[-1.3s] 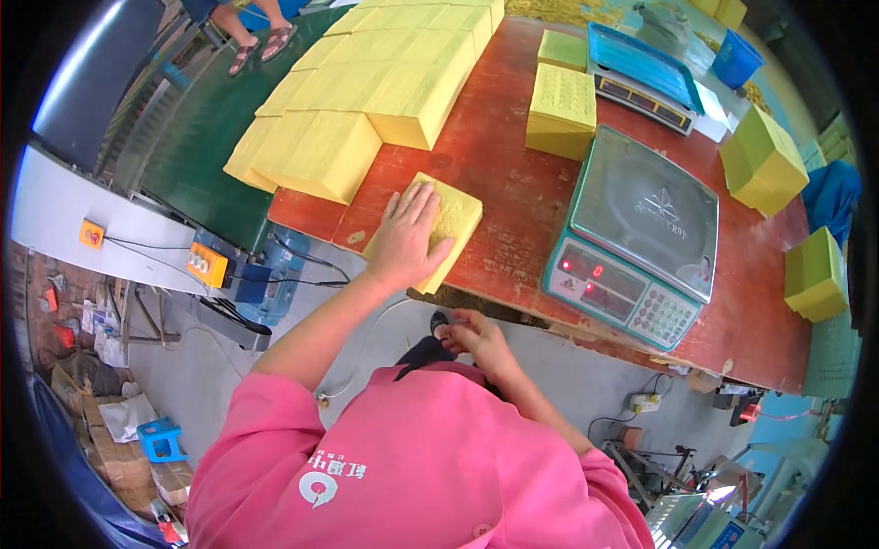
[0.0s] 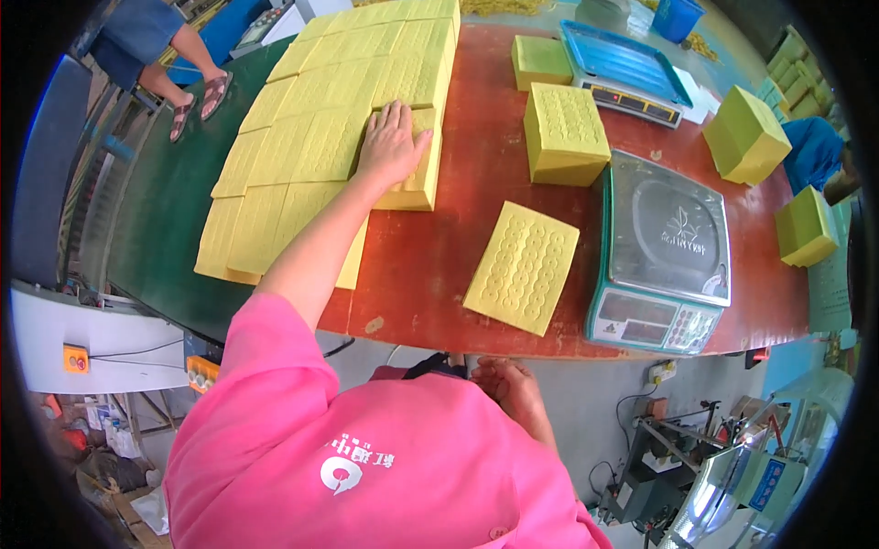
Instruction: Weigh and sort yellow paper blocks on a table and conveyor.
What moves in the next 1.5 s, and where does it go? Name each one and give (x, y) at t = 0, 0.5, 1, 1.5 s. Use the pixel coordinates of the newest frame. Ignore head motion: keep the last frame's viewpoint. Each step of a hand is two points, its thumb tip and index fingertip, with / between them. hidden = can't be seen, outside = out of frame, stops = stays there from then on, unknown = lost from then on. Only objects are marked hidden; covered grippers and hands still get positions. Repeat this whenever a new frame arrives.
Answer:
yellow paper block: (405, 161) (410, 248) (421, 366) (536, 357)
left hand: (426, 134)/(402, 106) (429, 224)/(401, 185) (432, 357)/(401, 315) (446, 351)/(491, 320)
right hand: (499, 362)/(483, 361) (502, 330)/(488, 311) (456, 378)/(433, 370) (618, 448)/(606, 376)

